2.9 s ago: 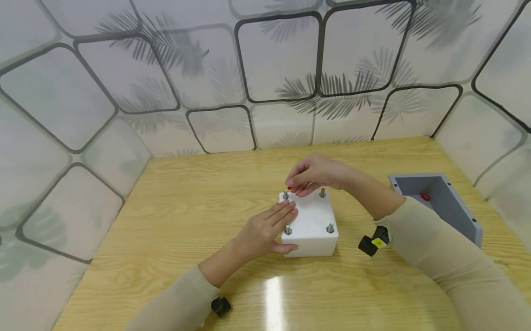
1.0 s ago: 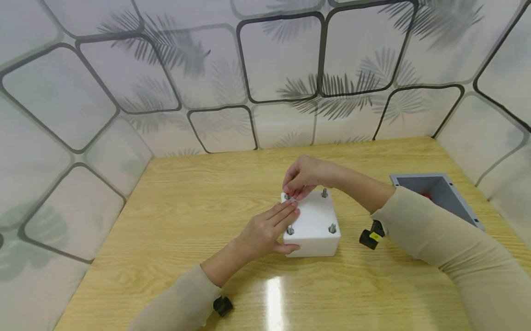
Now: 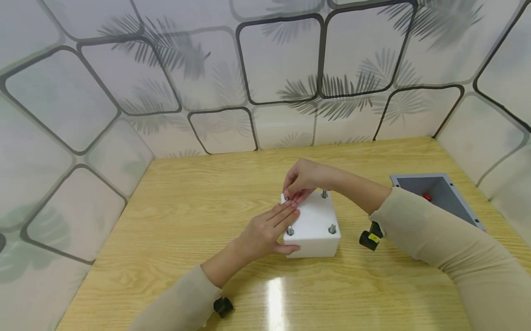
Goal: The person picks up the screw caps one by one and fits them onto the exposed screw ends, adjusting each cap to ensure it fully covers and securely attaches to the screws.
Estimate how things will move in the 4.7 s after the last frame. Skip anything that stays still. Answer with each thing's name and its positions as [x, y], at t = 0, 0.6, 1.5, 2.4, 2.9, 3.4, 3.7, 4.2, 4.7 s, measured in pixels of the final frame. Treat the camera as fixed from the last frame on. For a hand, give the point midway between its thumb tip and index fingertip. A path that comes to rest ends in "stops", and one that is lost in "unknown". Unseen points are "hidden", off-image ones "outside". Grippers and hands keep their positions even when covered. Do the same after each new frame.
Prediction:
right hand: [285, 194] [286, 195] [290, 189] [296, 184] [306, 177] [316, 175] [324, 173] [338, 175] [349, 178]

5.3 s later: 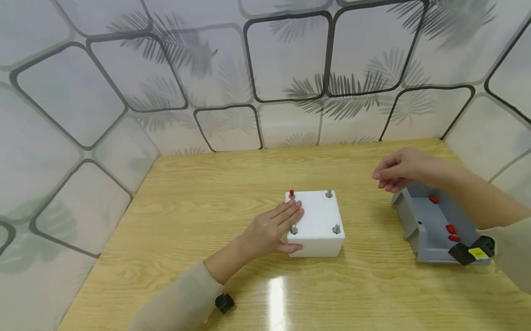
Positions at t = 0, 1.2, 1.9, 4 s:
right hand: [373, 180] [402, 174] [414, 180] [428, 197]

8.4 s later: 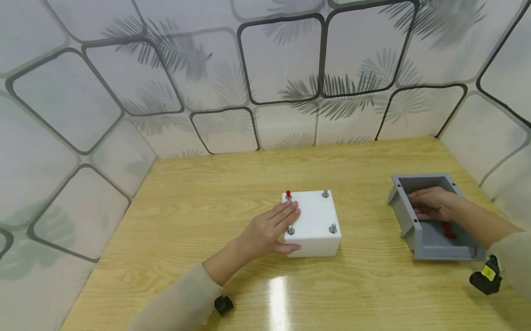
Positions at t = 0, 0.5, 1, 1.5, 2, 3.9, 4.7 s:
small red screw cap: hidden hidden hidden hidden [417, 195] [392, 199] [377, 210]

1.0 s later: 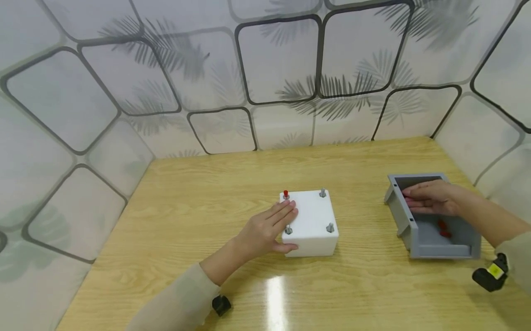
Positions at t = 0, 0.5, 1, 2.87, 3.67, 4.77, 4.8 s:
small red screw cap: hidden hidden [413, 194] [388, 199] [373, 209] [365, 214] [364, 214]

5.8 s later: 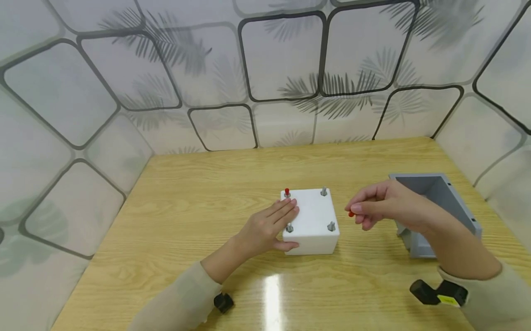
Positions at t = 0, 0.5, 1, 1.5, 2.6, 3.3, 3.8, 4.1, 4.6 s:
small red screw cap: [351, 214] [341, 217] [329, 218] [316, 218] [288, 222] [288, 224] hidden hidden hidden
right hand: [350, 211] [339, 213] [328, 214] [315, 215] [286, 219] [286, 220] [288, 222] stops

